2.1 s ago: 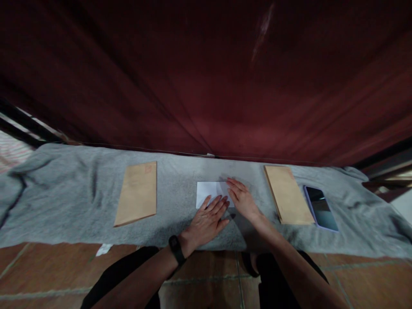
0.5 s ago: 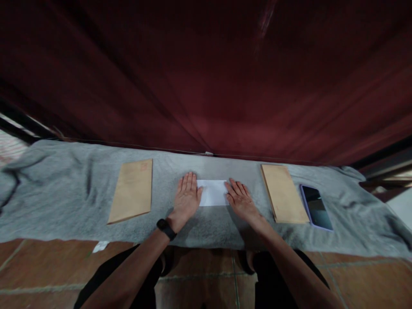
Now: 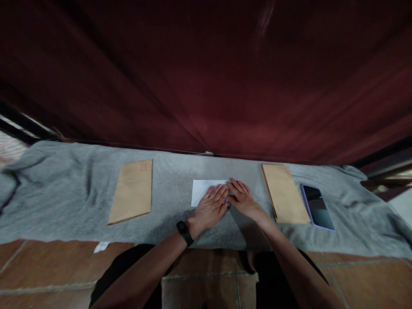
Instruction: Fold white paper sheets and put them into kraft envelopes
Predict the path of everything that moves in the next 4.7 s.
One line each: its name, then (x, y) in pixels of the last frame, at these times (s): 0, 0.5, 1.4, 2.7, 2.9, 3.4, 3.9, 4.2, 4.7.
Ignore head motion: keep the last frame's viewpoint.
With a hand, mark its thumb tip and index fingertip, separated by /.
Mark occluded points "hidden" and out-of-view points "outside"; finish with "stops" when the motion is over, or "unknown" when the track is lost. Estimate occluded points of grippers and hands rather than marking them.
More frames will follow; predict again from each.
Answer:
left hand: (227, 205)/(229, 192) (225, 197)/(227, 185) (228, 198)/(227, 184) (216, 203)/(216, 188) (204, 202)/(203, 188) (199, 202)/(201, 186) (199, 201)/(200, 186) (199, 201)/(201, 186) (212, 200)/(211, 185)
right hand: (229, 197)/(226, 185) (229, 198)/(227, 184) (227, 201)/(228, 184) (228, 187)/(228, 176) (228, 185)/(229, 176) (215, 196)/(213, 184) (217, 195)/(220, 182) (221, 194)/(224, 182) (222, 195)/(225, 182)

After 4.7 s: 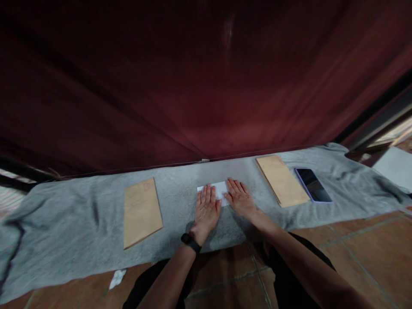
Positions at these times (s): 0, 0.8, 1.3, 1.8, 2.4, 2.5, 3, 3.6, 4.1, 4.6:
folded white paper sheet: (215, 194) (216, 193) (216, 195) (218, 195) (215, 196) (215, 196) (215, 196) (223, 184) (215, 193) (217, 194)
left hand: (218, 202)/(214, 188) (219, 204)/(212, 188) (220, 203)/(212, 188) (211, 202)/(205, 190) (202, 198)/(199, 185) (201, 197)/(198, 184) (204, 194)/(198, 183) (211, 194)/(203, 183) (199, 195)/(193, 178) (199, 195)/(201, 179)
right hand: (227, 195)/(227, 182) (221, 204)/(219, 191) (229, 199)/(228, 185) (234, 195)/(233, 183) (223, 204)/(221, 192) (222, 207)/(221, 192) (222, 208)/(218, 193) (228, 188)/(220, 189) (232, 189)/(229, 189) (233, 196)/(232, 192)

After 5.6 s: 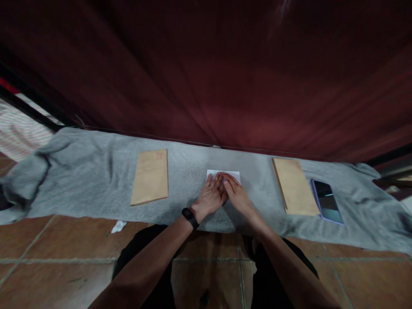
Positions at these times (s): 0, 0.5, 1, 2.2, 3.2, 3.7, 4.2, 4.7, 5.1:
left hand: (227, 193)/(228, 180) (222, 187)/(222, 175) (219, 185)/(214, 171) (217, 184)/(213, 171) (216, 184)/(213, 172) (215, 184)/(212, 172) (215, 184)/(213, 172) (215, 184)/(213, 171) (222, 186)/(220, 173)
right hand: (226, 182)/(222, 175) (223, 183)/(224, 173) (227, 184)/(232, 172) (223, 188)/(223, 176) (232, 187)/(235, 175) (236, 183)/(237, 173) (222, 185)/(223, 173) (231, 186)/(233, 172) (233, 186)/(235, 174)

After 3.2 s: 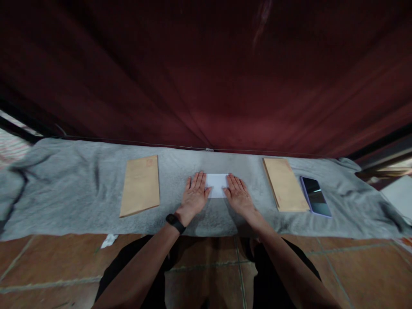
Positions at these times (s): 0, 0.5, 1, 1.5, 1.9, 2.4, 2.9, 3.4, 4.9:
left hand: (209, 188)/(206, 176) (209, 188)/(205, 176) (208, 188)/(205, 176) (208, 188)/(205, 175) (215, 190)/(212, 177) (222, 195)/(222, 181) (217, 195)/(220, 180) (211, 192)/(211, 177) (211, 194)/(205, 178)
right hand: (225, 190)/(227, 178) (229, 186)/(230, 175) (215, 189)/(216, 177) (224, 188)/(225, 175) (226, 189)/(228, 176) (224, 188)/(225, 176) (213, 189)/(213, 176) (216, 191)/(215, 178) (230, 187)/(233, 183)

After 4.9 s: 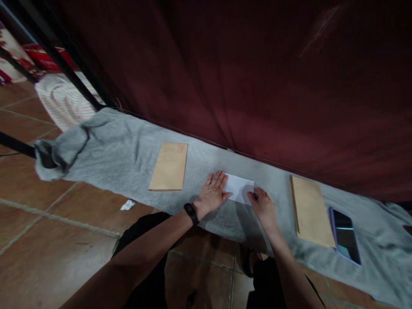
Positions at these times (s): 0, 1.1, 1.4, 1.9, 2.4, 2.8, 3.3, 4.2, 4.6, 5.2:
kraft envelope with red stamp box: (169, 167) (170, 167) (188, 155) (218, 167) (231, 165) (229, 179) (232, 185) (233, 198) (232, 207) (228, 201)
left hand: (231, 194)/(227, 177) (170, 160)/(158, 149) (182, 152)/(180, 150) (213, 164)/(211, 163) (224, 169)/(220, 167) (228, 193)/(233, 160) (228, 200)/(243, 175) (228, 210)/(249, 192) (229, 221)/(251, 203) (224, 211)/(247, 194)
right hand: (250, 194)/(253, 190) (250, 193)/(251, 194) (238, 188)/(237, 184) (233, 188)/(230, 185) (249, 186)/(249, 180) (250, 188)/(247, 188) (252, 191)/(248, 189) unknown

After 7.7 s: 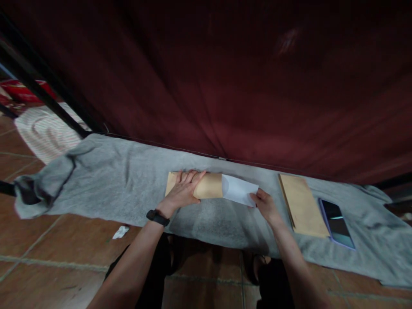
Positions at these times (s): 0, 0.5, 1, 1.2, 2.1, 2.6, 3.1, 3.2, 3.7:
kraft envelope with red stamp box: (195, 185) (204, 188) (214, 193) (217, 195) (217, 193) (216, 192) (225, 189) (225, 188) (225, 182)
left hand: (199, 200)/(205, 172) (206, 201)/(215, 176) (217, 208)/(229, 183) (219, 209)/(231, 184) (216, 211)/(226, 184) (215, 211)/(226, 185) (215, 184)/(212, 167) (211, 178)/(205, 164) (231, 194)/(227, 190)
right hand: (250, 195)/(248, 196) (245, 196)/(246, 201) (241, 198)/(241, 203) (241, 198)/(240, 199) (237, 196)/(237, 202) unknown

